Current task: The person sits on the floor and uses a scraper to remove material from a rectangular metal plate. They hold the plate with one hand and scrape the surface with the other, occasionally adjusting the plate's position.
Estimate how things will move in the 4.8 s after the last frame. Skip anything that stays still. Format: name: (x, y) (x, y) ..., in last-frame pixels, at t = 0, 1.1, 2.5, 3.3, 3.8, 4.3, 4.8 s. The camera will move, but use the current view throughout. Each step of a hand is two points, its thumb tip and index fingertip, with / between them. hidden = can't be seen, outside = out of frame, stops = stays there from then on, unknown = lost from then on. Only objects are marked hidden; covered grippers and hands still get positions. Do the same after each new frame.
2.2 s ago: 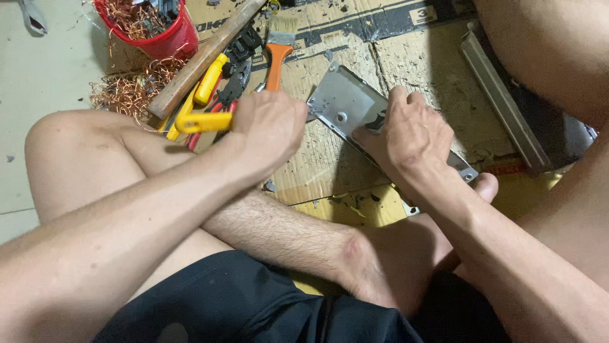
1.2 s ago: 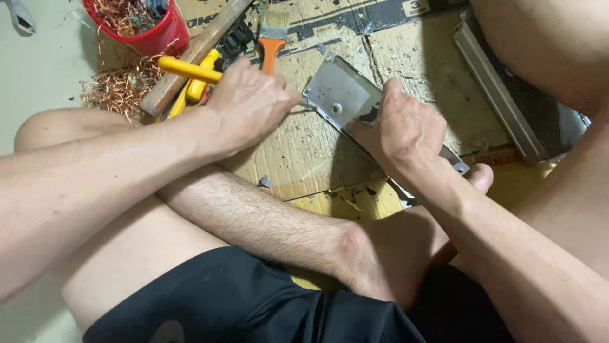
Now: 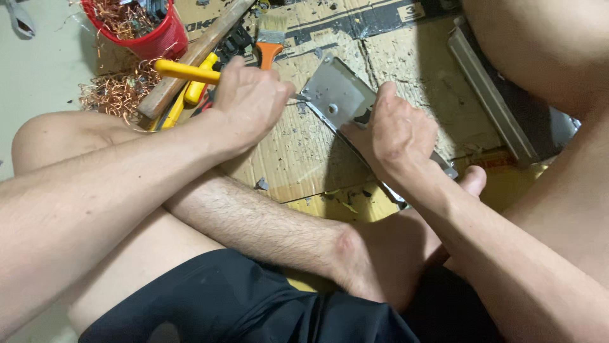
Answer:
yellow-handled scraper knife: (209, 76) (206, 109) (214, 106) (221, 117) (222, 127) (206, 111) (214, 128)
left hand: (274, 92)/(268, 113) (283, 99)/(271, 110) (276, 96)/(274, 115) (282, 115)/(282, 123) (286, 122)/(288, 132) (294, 99)/(268, 117) (285, 119)/(285, 128)
right hand: (392, 113)/(391, 109) (388, 102)/(382, 111) (343, 125)/(387, 111) (389, 109)/(383, 113) (384, 100)/(379, 111) (348, 127)/(390, 109) (375, 132)/(385, 121)

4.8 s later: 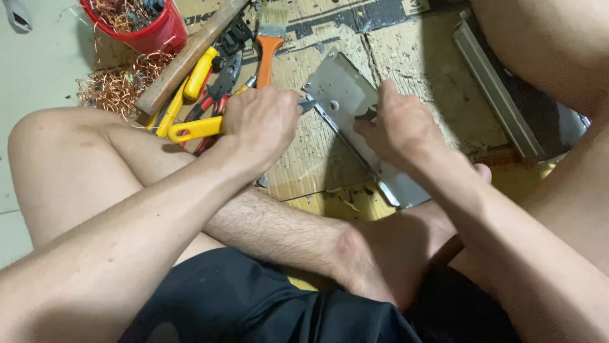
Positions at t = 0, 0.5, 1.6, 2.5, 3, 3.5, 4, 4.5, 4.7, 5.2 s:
yellow-handled scraper knife: (212, 126) (215, 128) (226, 103) (240, 132) (239, 141) (234, 131) (227, 128) (237, 141) (233, 128) (240, 134)
rectangular metal plate: (365, 116) (362, 114) (356, 115) (357, 113) (354, 114) (356, 110) stops
left hand: (285, 116)/(284, 126) (290, 115)/(290, 125) (289, 108)/(290, 114) (305, 130)/(307, 139) (304, 138)/(305, 145) (301, 120)/(299, 131) (299, 118)/(296, 133) (313, 126)/(312, 142) (305, 113)/(301, 133) (306, 125)/(304, 143)
right hand: (376, 130)/(386, 119) (370, 145)/(391, 118) (372, 157)/(387, 137) (368, 152)/(386, 132) (367, 150)/(378, 134) (365, 145)/(379, 133) (366, 143)/(376, 124) (366, 140)/(377, 119) (358, 140)/(373, 114) (363, 138)/(372, 114)

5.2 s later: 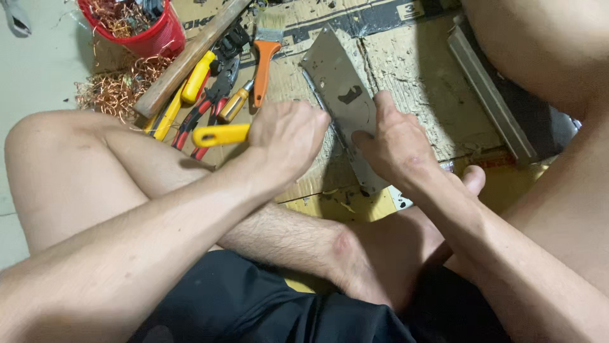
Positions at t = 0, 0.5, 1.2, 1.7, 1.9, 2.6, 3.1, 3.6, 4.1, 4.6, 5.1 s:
yellow-handled scraper knife: (239, 133) (238, 131) (246, 112) (247, 140) (239, 119) (250, 112) (247, 113) (241, 126) (241, 131) (250, 133) (241, 137)
left hand: (305, 125)/(302, 143) (309, 128)/(307, 142) (315, 117)/(313, 130) (313, 139)/(314, 148) (307, 114)/(306, 123) (312, 124)/(311, 138) (314, 120)/(309, 135) (317, 125)/(307, 135) (315, 132)/(304, 148) (318, 135)/(316, 149) (316, 125)/(311, 141)
right hand: (361, 137)/(371, 114) (363, 133)/(375, 113) (364, 135)/(373, 115) (360, 135)/(377, 111) (365, 130)/(385, 104) (358, 138)/(369, 118) (358, 136)/(368, 122) (353, 134)/(364, 118) (358, 130)/(368, 112) (352, 136)/(365, 119) (354, 136)/(367, 121)

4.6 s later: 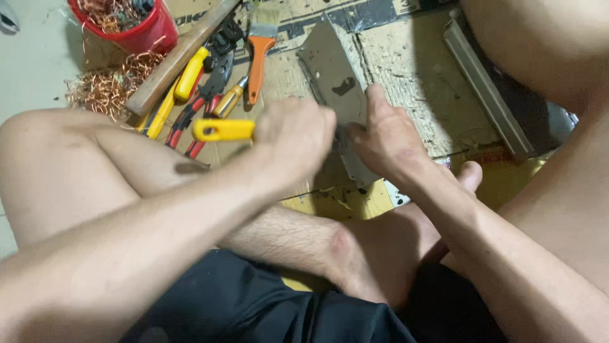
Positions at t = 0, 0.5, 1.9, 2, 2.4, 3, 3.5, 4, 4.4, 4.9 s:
yellow-handled scraper knife: (244, 131) (234, 134) (243, 159) (240, 160) (243, 158) (215, 145) (206, 165) (210, 162) (199, 124) (245, 131)
rectangular metal plate: (344, 98) (347, 99) (353, 98) (357, 96) (356, 96) (345, 87) (350, 128) (348, 119) (334, 119) (333, 119)
left hand: (312, 132)/(311, 147) (310, 122)/(306, 139) (314, 144)/(316, 156) (314, 145)/(318, 156) (308, 135)/(319, 138) (283, 121)/(295, 114) (275, 122)/(279, 132) (291, 119)/(288, 119) (282, 86)/(271, 106) (328, 109)/(313, 124)
right hand: (346, 133)/(360, 116) (349, 133)/(362, 118) (356, 122)/(369, 108) (354, 121)/(366, 109) (345, 117)/(358, 113) (355, 91)/(371, 114) (380, 134)/(363, 75) (390, 150)/(390, 86) (330, 160)/(377, 116) (346, 169)/(373, 121)

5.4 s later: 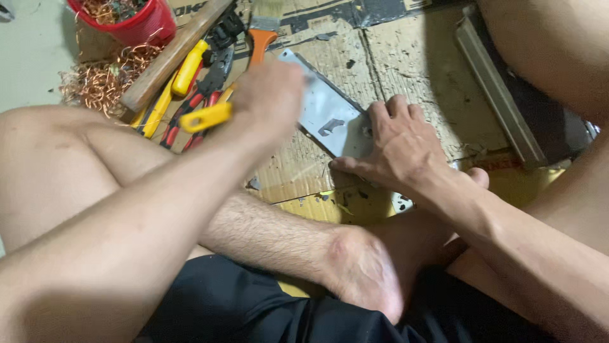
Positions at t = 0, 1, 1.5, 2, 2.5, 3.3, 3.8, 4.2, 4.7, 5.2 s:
yellow-handled scraper knife: (222, 113) (222, 119) (223, 122) (240, 137) (162, 114) (179, 114) (225, 119) (235, 143) (238, 124) (261, 145)
rectangular metal plate: (332, 114) (335, 115) (332, 114) (338, 114) (335, 91) (340, 92) (340, 96) (337, 91) (339, 92) (340, 84)
left hand: (293, 96)/(286, 105) (293, 85)/(286, 103) (292, 104)/(295, 112) (309, 107)/(313, 117) (236, 96)/(235, 102) (270, 76)/(265, 93) (306, 92)/(301, 108) (312, 111)/(314, 130) (313, 106)/(314, 113) (332, 134)/(344, 135)
right hand: (337, 168)/(374, 120) (338, 168)/(376, 119) (337, 166)/(375, 120) (336, 167)/(376, 120) (367, 154)/(384, 76) (368, 153)/(401, 115) (370, 150)/(407, 113) (367, 143)/(407, 111) (366, 145)/(402, 108) (368, 142)/(408, 103)

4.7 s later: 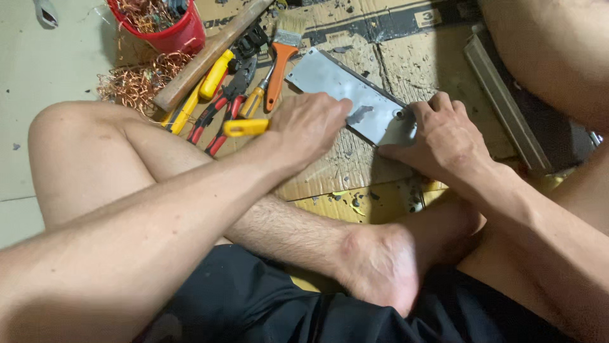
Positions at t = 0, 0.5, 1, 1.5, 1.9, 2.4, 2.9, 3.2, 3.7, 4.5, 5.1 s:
yellow-handled scraper knife: (259, 127) (280, 147) (262, 133) (273, 132) (271, 134) (266, 121) (290, 106) (288, 106) (311, 122) (237, 98) (278, 103)
rectangular metal plate: (354, 100) (354, 93) (352, 92) (352, 92) (352, 91) (354, 92) (369, 102) (364, 98) (347, 80) (352, 92) (361, 98)
left hand: (329, 112)/(330, 119) (347, 137)/(358, 140) (325, 106)/(326, 101) (341, 129)/(349, 129) (334, 110)/(339, 106) (329, 112)/(332, 108) (348, 96)/(350, 108) (344, 83)/(344, 99) (373, 108)/(376, 121) (297, 96)/(301, 104) (342, 95)/(334, 102)
right hand: (379, 150)/(413, 117) (380, 148)/(419, 113) (408, 147)/(410, 110) (381, 150)/(414, 109) (379, 152)/(410, 109) (380, 151)/(411, 110) (378, 151)/(412, 110) (381, 151)/(413, 109) (379, 153)/(410, 109) (378, 153)/(413, 108) (376, 147)/(416, 117)

